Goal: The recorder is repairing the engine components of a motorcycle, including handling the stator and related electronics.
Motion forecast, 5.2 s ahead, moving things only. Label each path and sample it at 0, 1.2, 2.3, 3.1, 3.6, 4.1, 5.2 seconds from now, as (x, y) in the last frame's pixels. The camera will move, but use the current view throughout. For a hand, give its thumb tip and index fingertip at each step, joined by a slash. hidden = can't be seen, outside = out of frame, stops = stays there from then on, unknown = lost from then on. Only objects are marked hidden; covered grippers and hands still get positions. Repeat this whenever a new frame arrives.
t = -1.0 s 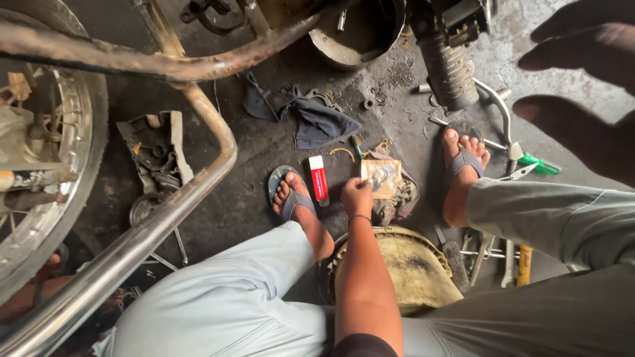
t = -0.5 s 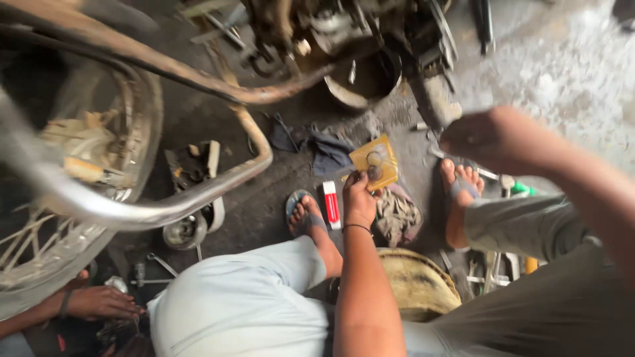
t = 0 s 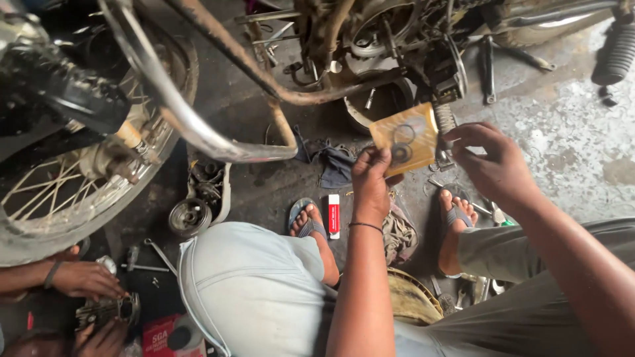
yellow plastic packet of seals and O-rings: (405, 139) (417, 127) (429, 136) (428, 133) (424, 132) (415, 132) (424, 136)
left hand: (385, 151)/(384, 150) (395, 140)/(396, 141) (402, 144)/(405, 133) (405, 151)/(400, 131) (400, 151)/(392, 126) (390, 153)/(385, 123) (398, 152)/(382, 116)
right hand: (451, 153)/(446, 142) (438, 150)/(428, 132) (422, 169)/(409, 155) (422, 169)/(405, 147) (421, 169)/(406, 144) (422, 168)/(409, 135) (417, 185)/(403, 145)

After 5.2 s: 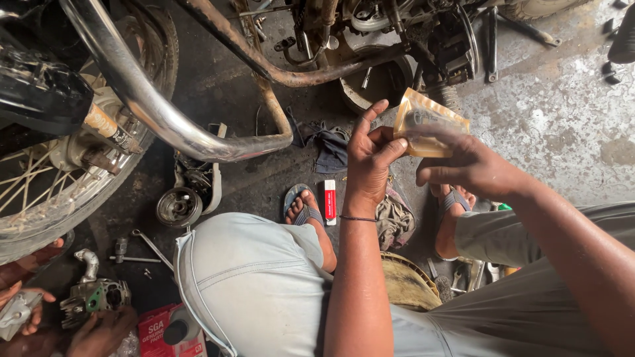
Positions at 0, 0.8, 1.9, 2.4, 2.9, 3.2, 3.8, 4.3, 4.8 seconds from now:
yellow plastic packet of seals and O-rings: (432, 125) (431, 129) (425, 143) (427, 145) (430, 155) (427, 158) (382, 197) (387, 203) hidden
left hand: (402, 142)/(386, 102) (402, 147)/(391, 111) (421, 136)/(414, 121) (434, 158)/(411, 108) (432, 172)/(416, 112) (432, 175)/(413, 118) (379, 194)/(372, 188) (381, 177)/(368, 163) (441, 110)/(457, 114)
right hand: (423, 179)/(408, 134) (428, 168)/(419, 154) (434, 171)/(439, 170) (436, 173)/(445, 183) (447, 182)/(450, 182) (453, 181)/(444, 177) (458, 143)/(451, 141) (453, 135)/(446, 135) (461, 123)/(462, 118)

